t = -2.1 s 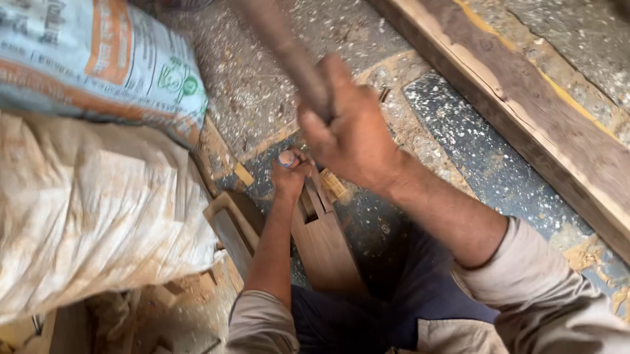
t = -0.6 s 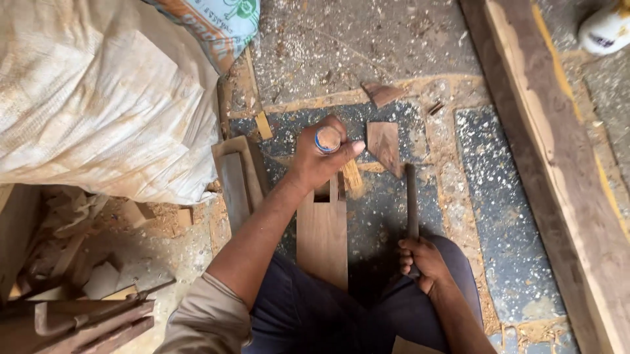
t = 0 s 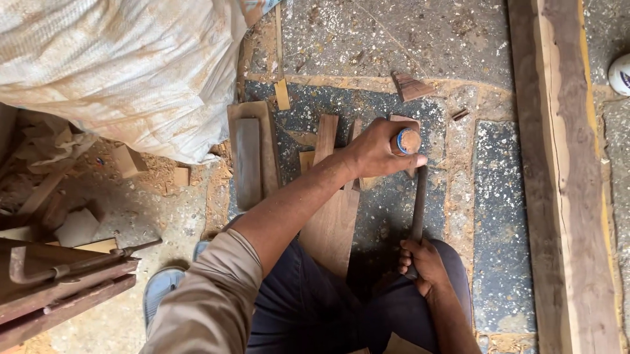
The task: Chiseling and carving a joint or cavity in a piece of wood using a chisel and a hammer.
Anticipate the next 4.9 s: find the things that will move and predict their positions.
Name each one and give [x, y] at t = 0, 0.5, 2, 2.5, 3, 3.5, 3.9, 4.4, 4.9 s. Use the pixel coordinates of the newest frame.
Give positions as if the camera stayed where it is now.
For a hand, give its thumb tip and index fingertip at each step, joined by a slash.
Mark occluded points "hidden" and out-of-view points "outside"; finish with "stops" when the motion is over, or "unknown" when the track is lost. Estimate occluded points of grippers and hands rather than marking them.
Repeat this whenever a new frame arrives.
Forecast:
wooden-handled chisel with blue ring: [405, 144] [395, 157] [403, 152] [398, 148] [381, 144] [370, 138] [360, 131] [363, 128] [416, 148]
dark metal striking rod: [418, 216] [416, 219] [420, 213] [473, 176] [486, 207] [612, 33] [438, 20] [413, 157] [437, 224]
left hand: [423, 163]/[410, 154] [414, 176]/[409, 149] [422, 170]/[412, 158] [417, 167]/[405, 156] [400, 160]/[395, 153] [394, 153]/[385, 147] [382, 149]/[383, 124] [380, 147]/[387, 136] [442, 170]/[435, 160]
right hand: [402, 241]/[407, 242] [403, 239]/[406, 238] [408, 238]/[411, 238] [432, 243]/[436, 249] [468, 205]/[477, 209] [549, 120]/[584, 102] [485, 167]/[486, 144] [436, 227]/[436, 200] [411, 275]/[417, 276]

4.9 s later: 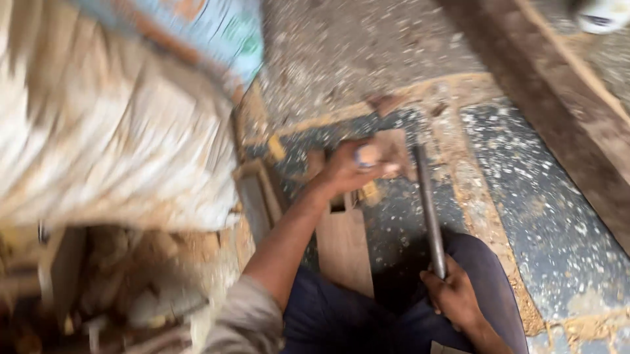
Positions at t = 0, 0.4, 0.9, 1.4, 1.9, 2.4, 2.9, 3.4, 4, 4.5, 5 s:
wooden-handled chisel with blue ring: [366, 157] [377, 156] [374, 154] [376, 155] [373, 147] [369, 144] [320, 149] [314, 145] [315, 159] [293, 168] [302, 161]
dark metal striking rod: [430, 216] [429, 214] [428, 212] [427, 212] [433, 207] [411, 160] [369, 73] [343, 67] [318, 59] [306, 119] [337, 161]
left hand: [394, 168]/[388, 161] [401, 168]/[385, 164] [398, 166]/[385, 161] [398, 165]/[385, 160] [394, 158]/[382, 156] [389, 154]/[381, 150] [351, 160]/[347, 149] [337, 152]/[329, 151] [344, 168]/[338, 159] [324, 168]/[317, 168] [314, 156]/[314, 156]
right hand: [422, 274]/[429, 273] [424, 272]/[431, 271] [424, 271]/[431, 269] [424, 272]/[431, 269] [427, 274]/[434, 271] [526, 196]/[514, 223] [386, 161]/[428, 88] [410, 165]/[413, 142] [410, 153]/[405, 139] [389, 178]/[375, 164] [407, 188]/[389, 176]

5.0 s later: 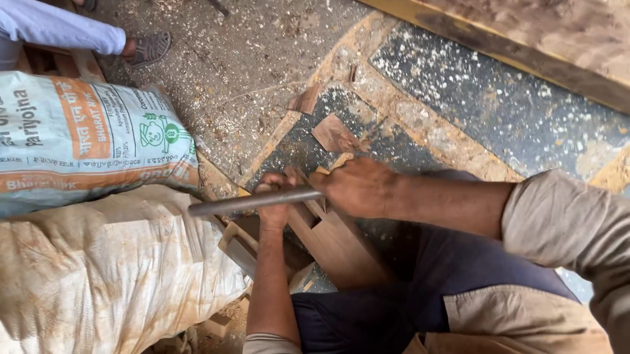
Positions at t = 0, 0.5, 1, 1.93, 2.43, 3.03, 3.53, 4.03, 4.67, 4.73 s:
wooden-handled chisel with blue ring: [268, 193] [274, 200] [280, 201] [290, 205] [275, 193] [291, 172] [291, 169] [293, 166] [284, 163] [286, 165]
dark metal striking rod: [264, 200] [203, 194] [127, 207] [363, 206] [405, 206] [397, 209] [394, 210] [391, 209] [345, 135] [358, 157]
left hand: [276, 182]/[275, 182] [296, 181]/[288, 180] [269, 191]/[282, 182] [304, 188]/[298, 190] [292, 178]/[285, 187] [309, 172]/[301, 172] [309, 171]/[299, 170] [310, 170]/[300, 160] [304, 167]/[295, 164] [303, 166]/[295, 162]
right hand: [338, 183]/[320, 181] [313, 182]/[305, 175] [258, 200]/[247, 172] unknown

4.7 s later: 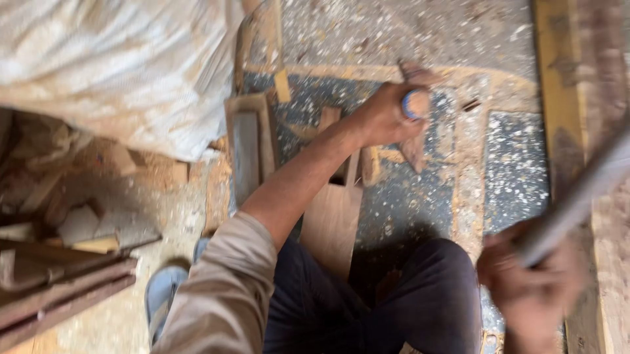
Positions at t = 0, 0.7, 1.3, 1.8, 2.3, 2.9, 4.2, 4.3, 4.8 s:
wooden-handled chisel with blue ring: [414, 105] [390, 108] [371, 110] hidden hidden [406, 106] [382, 108] [375, 107] [389, 78]
dark metal striking rod: [586, 189] outside [517, 25] outside outside [444, 222] [427, 59] [418, 113] [492, 104]
left hand: [427, 124]/[425, 113] [375, 92]/[380, 91] [394, 112]/[393, 107] [389, 75]/[398, 79] [380, 125]/[382, 102] [437, 114]/[416, 111] [405, 121]/[403, 109] [401, 117]/[396, 112] [422, 90]/[410, 83]
right hand: [500, 242]/[496, 248] [542, 121]/[553, 118] [516, 138]/[520, 132] [571, 132]/[584, 120] [567, 109]/[620, 83] [412, 266]/[419, 267] [483, 170]/[484, 163] [462, 189]/[459, 180] [480, 210]/[490, 220]

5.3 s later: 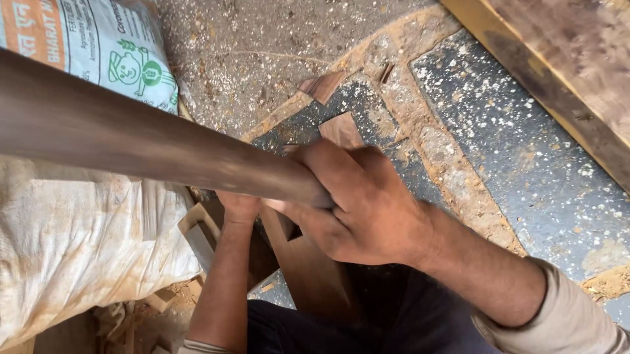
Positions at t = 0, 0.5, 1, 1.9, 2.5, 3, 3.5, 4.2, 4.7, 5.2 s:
wooden-handled chisel with blue ring: [230, 174] [237, 174] [243, 186] [259, 151] [270, 130] [248, 188] [253, 184] [253, 179] [275, 176] [285, 177]
dark metal striking rod: [167, 148] [192, 151] [162, 159] [170, 144] [426, 189] [354, 155] [170, 157] [253, 159] [284, 98] [318, 30]
left hand: [257, 171]/[251, 162] [271, 163]/[263, 158] [266, 176]/[258, 165] [271, 165]/[265, 160] [274, 104]/[274, 103] [262, 175]/[252, 177] [277, 172]/[270, 164] [273, 166]/[267, 165] [288, 166]/[284, 164] [296, 165]/[290, 164]
right hand: [283, 199]/[300, 180] [320, 167]/[318, 164] [289, 167]/[294, 161] [311, 169]/[309, 168] [413, 241]/[423, 239] [386, 234]/[390, 223] [292, 181]/[296, 160] [337, 171]/[323, 151] [307, 124]/[299, 110] [321, 81]/[334, 75]

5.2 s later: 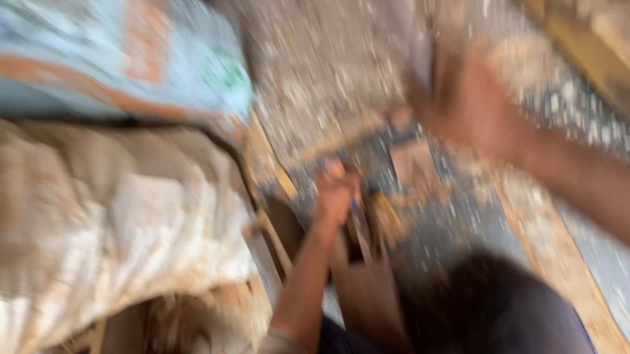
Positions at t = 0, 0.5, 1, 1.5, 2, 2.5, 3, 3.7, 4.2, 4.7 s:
wooden-handled chisel with blue ring: [342, 182] [332, 158] [311, 174] [304, 161] [304, 179] [308, 183] [301, 187] [296, 186] [307, 184] [310, 178]
dark metal striking rod: [418, 44] [462, 218] [461, 213] [458, 222] [384, 170] [300, 167] [300, 173] [299, 167] [310, 175] [274, 140]
left hand: [355, 171]/[348, 170] [340, 144]/[340, 145] [328, 152]/[315, 151] [316, 141]/[305, 146] [321, 163]/[307, 168] [335, 167]/[321, 166] [295, 167]/[301, 174] [327, 172]/[319, 175] [306, 170]/[309, 175] [337, 170]/[332, 163]
right hand: [414, 93]/[424, 88] [463, 278]/[478, 284] [457, 275]/[469, 276] [456, 280]/[468, 281] [445, 255]/[449, 254] [392, 184]/[386, 165] [378, 188]/[375, 176] [397, 195]/[395, 192] [392, 191]/[386, 179] [384, 173]/[384, 168]

